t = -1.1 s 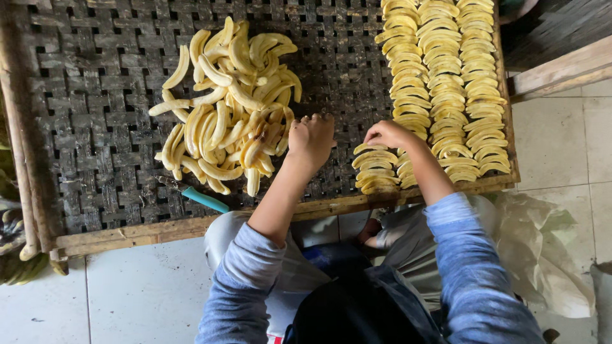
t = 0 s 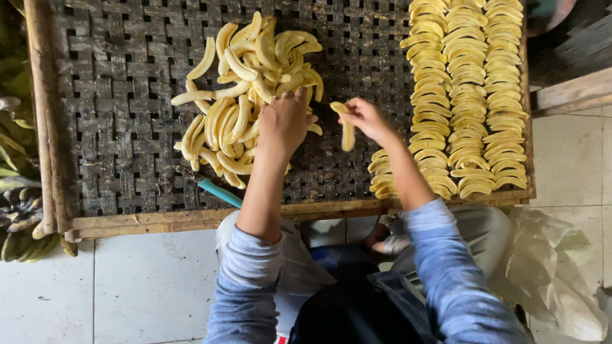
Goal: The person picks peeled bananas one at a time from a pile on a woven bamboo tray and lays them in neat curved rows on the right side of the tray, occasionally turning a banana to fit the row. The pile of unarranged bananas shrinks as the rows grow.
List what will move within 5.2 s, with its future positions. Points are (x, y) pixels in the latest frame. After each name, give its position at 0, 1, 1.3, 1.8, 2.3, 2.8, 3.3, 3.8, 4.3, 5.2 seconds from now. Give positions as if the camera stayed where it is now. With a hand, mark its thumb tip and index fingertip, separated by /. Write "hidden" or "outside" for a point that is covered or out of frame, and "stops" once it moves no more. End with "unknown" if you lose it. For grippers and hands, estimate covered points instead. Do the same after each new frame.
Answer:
peeled banana slice: hidden hidden hidden hidden (311, 101) (386, 136) stops
left hand: (313, 118)/(300, 96) (316, 114)/(300, 92) (272, 89)/(276, 65) (260, 74)/(255, 52) (296, 80)/(284, 63) (357, 137)/(346, 115) (341, 117)/(328, 102) (320, 100)/(307, 86) (304, 87)/(290, 70) (312, 94)/(298, 79)
right hand: (337, 113)/(336, 110) (339, 121)/(338, 117) (304, 93)/(309, 85) (256, 96)/(259, 67) (318, 102)/(315, 103) (384, 133)/(380, 131) (385, 123)/(383, 120) (368, 131)/(370, 128) (306, 65)/(318, 65) (294, 70)/(298, 74)

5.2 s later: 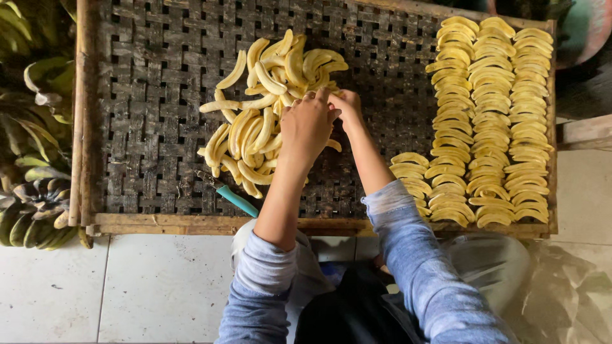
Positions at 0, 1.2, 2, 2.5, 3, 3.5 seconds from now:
peeled banana slice: (334, 97) (408, 150) (413, 150) stops
peeled banana slice: hidden hidden hidden (316, 55) (399, 135) (403, 140)
left hand: (336, 111)/(324, 95) (345, 120)/(329, 104) (272, 82)/(268, 70) (324, 81)/(310, 64) (393, 113)/(378, 103) (409, 119)/(396, 105)
right hand: (319, 85)/(322, 89) (409, 140)/(408, 136) (299, 71)/(304, 63) (302, 72)/(305, 69) (393, 137)/(390, 132) (404, 138)/(404, 133)

